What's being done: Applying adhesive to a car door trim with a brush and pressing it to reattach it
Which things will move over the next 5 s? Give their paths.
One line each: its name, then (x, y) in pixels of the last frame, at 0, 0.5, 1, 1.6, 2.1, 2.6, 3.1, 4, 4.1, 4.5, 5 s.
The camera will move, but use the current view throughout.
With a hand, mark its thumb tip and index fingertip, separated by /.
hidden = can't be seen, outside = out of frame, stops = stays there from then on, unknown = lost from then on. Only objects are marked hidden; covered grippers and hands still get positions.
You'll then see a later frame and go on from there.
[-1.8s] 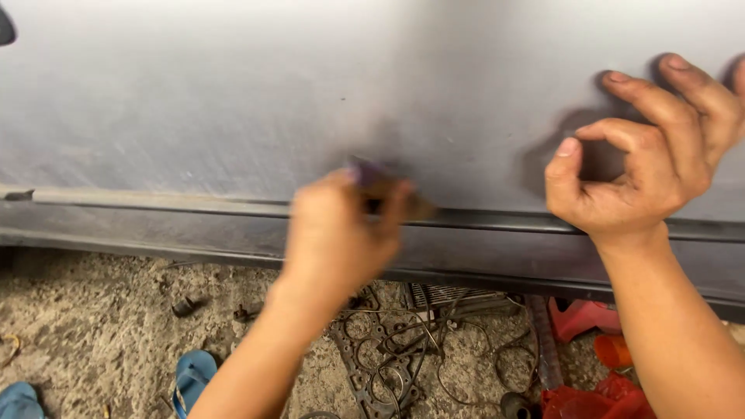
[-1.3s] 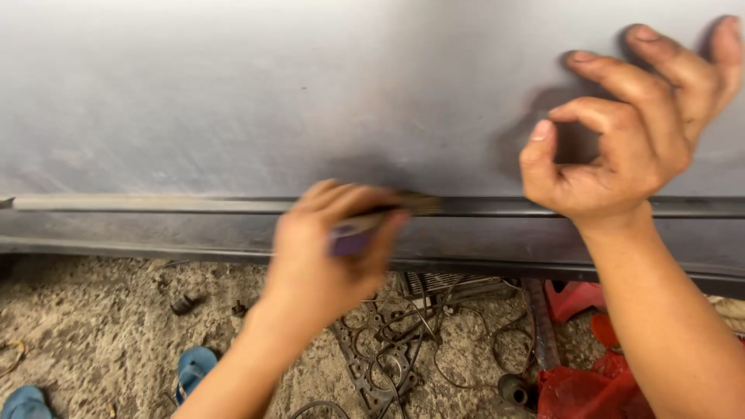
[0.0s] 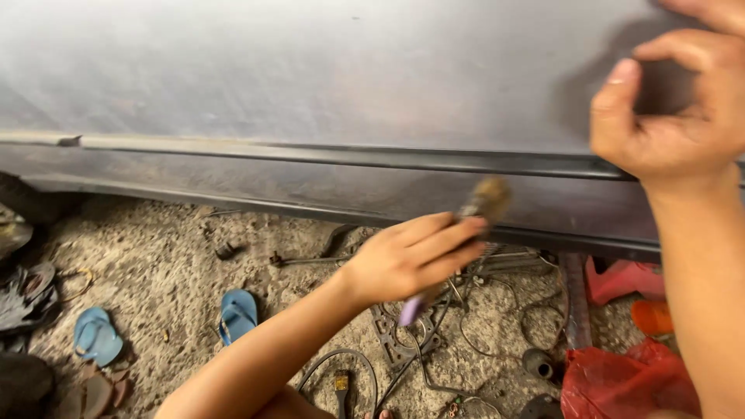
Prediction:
paintbrush with purple-tipped wooden handle: (459, 242) (287, 229) (295, 212) (422, 244) (451, 245) (438, 230) (440, 262) (470, 236) (403, 229) (448, 236) (433, 247)
left hand: (455, 250)/(479, 248) (301, 231)/(299, 222) (313, 212)/(316, 206) (422, 266)/(447, 261) (465, 272)/(462, 264) (446, 259)/(451, 245) (393, 247)/(465, 226) (416, 109)/(398, 63) (418, 110)/(397, 67) (416, 113)/(392, 68) (418, 119)/(397, 66)

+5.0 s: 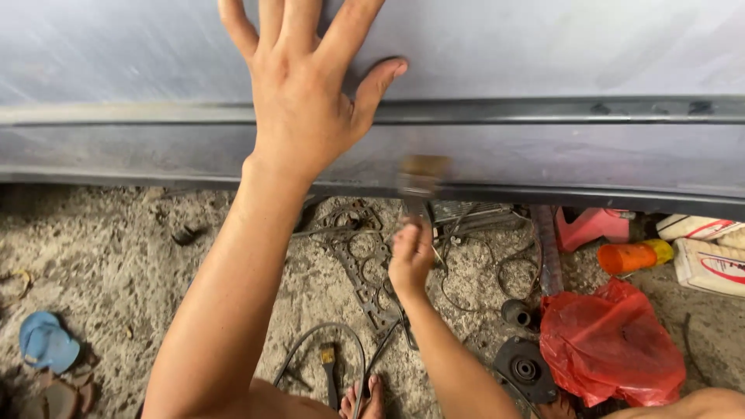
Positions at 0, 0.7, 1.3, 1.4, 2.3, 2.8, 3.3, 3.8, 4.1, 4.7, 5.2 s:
paintbrush with purple-tipped wooden handle: (416, 207) (413, 210) (417, 222) (427, 222) (406, 224) (383, 231) (396, 228) (407, 221) (421, 220) (417, 222) (481, 246)
left hand: (408, 53)/outside (401, 124)/(450, 103) (381, 126)/(430, 107) (380, 125)/(431, 107) (370, 122)/(427, 107) (350, 119)/(426, 108) (351, 113)/(430, 107) (354, 112)/(429, 107) (357, 109)/(430, 104) (371, 108)/(434, 101) (369, 108)/(434, 102)
right hand: (411, 229)/(400, 225) (415, 231)/(406, 230) (413, 244)/(402, 244) (419, 246)/(408, 246) (406, 254)/(391, 254) (398, 254)/(390, 246) (408, 250)/(419, 228) (414, 247)/(421, 227) (415, 246)/(424, 225) (409, 251)/(420, 229) (479, 278)/(485, 258)

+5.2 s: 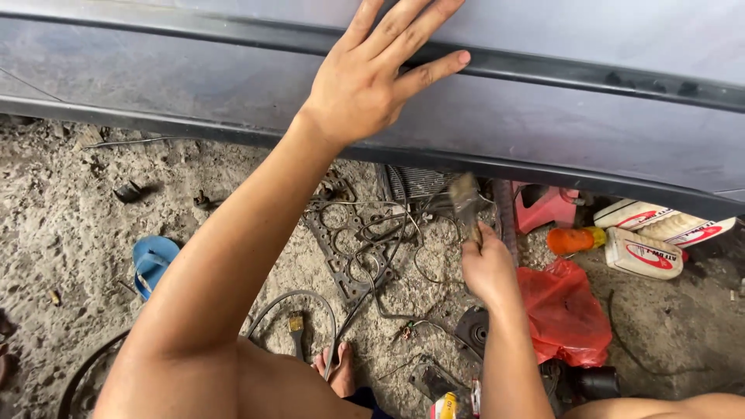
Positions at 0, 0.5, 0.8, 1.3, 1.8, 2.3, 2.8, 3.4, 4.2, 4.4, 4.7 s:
paintbrush with purple-tipped wooden handle: (468, 214) (446, 202) (379, 212) (428, 215) (433, 200) (348, 220) (404, 178) (422, 191) (413, 192) (332, 182) (355, 178)
left hand: (399, 53)/(471, 51) (439, 174)/(471, 161) (457, 151)/(482, 139) (451, 137)/(477, 117) (451, 129)/(473, 110) (451, 129)/(474, 105) (453, 128)/(472, 110) (453, 128)/(473, 108) (424, 146)/(407, 133) (290, 154)/(291, 175) (309, 174)/(303, 175)
right hand: (465, 243)/(469, 227) (429, 217)/(438, 204) (373, 236)/(384, 214) (405, 236)/(421, 221) (406, 224)/(426, 207) (360, 223)/(365, 201) (385, 193)/(407, 171) (394, 200)/(395, 192) (389, 205)/(385, 189) (335, 206)/(329, 193) (355, 195)/(350, 189)

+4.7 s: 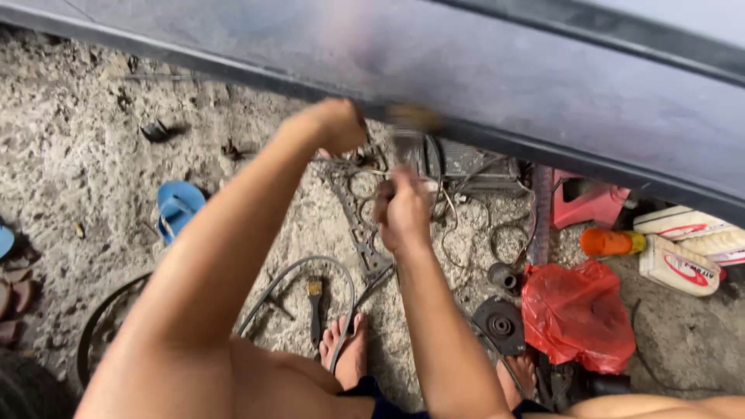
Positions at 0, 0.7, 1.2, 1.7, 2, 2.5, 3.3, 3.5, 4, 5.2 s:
paintbrush with purple-tipped wooden handle: (406, 151) (448, 158) (442, 98) (455, 120) (443, 131) (399, 144) (388, 138) (353, 121) (343, 136) (363, 98)
left hand: (355, 139)/(346, 140) (362, 151)/(371, 146) (387, 185)/(395, 189) (463, 169)/(437, 140) (473, 149)/(457, 131) (435, 151)/(437, 149) (439, 160)/(453, 153) (442, 161)/(458, 153) (440, 162)/(454, 154) (457, 172)/(474, 161)
right hand: (404, 170)/(398, 162) (424, 169)/(420, 154) (470, 121)/(469, 103) (457, 123)/(469, 119) (456, 141)/(455, 136) (408, 127)/(410, 135) (404, 125)/(409, 132) (374, 119)/(380, 122) (358, 129)/(373, 139) (395, 103)/(393, 100)

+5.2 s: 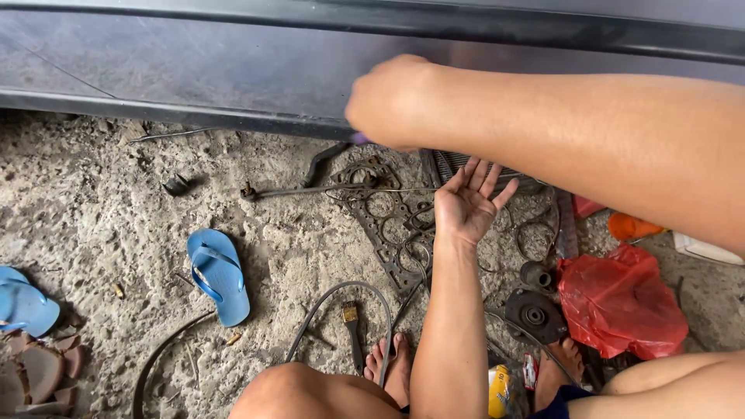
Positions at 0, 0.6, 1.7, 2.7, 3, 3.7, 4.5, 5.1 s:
paintbrush with purple-tipped wooden handle: (361, 137) (314, 59) hidden hidden (342, 153) (378, 148) (289, 119) (281, 119)
left hand: (469, 189)/(485, 174) (442, 197)/(458, 184) (476, 164)/(491, 149) (469, 175)/(483, 160) (469, 178)/(482, 164) (437, 172)/(446, 158) (441, 174)/(450, 152) (443, 178)/(452, 157)
right hand: (395, 138)/(392, 134) (365, 77)/(359, 93) (448, 142)/(456, 139) (394, 171)/(388, 158) (362, 162)/(365, 158) (386, 155)/(397, 149) (318, 139)/(325, 134) (305, 137)/(315, 136)

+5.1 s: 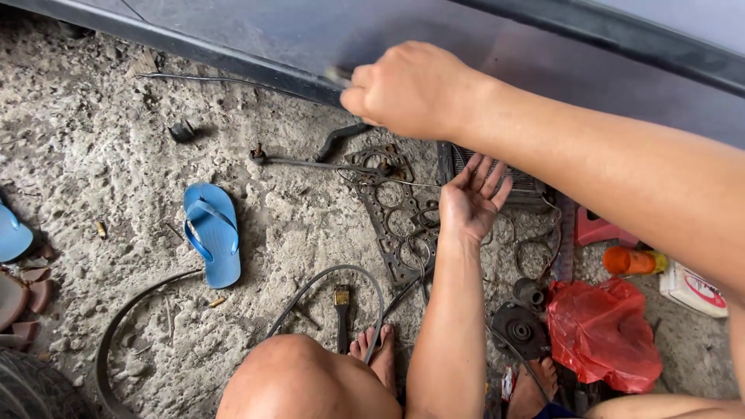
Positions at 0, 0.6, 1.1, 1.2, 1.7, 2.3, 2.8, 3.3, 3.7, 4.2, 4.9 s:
paintbrush with purple-tipped wooden handle: (345, 78) (315, 72) (462, 128) (487, 138) (512, 141) (438, 120) hidden hidden hidden hidden hidden
left hand: (468, 173)/(480, 155) (460, 168)/(472, 150) (438, 169)/(449, 150) (435, 165)/(445, 146) (485, 179)/(499, 174) (487, 183)/(502, 176) (473, 176)/(482, 170) (467, 171)/(483, 159) (468, 172)/(482, 157) (476, 175)/(481, 166) (468, 175)/(480, 161)
right hand: (364, 101)/(372, 102) (326, 90)/(343, 83) (463, 150)/(473, 158) (502, 168)/(518, 166) (525, 167)/(533, 162) (448, 152)/(455, 160) (402, 150)/(413, 160) (427, 107)/(427, 118) (343, 99)/(360, 94) (275, 78)/(293, 78) (342, 98)/(346, 90)

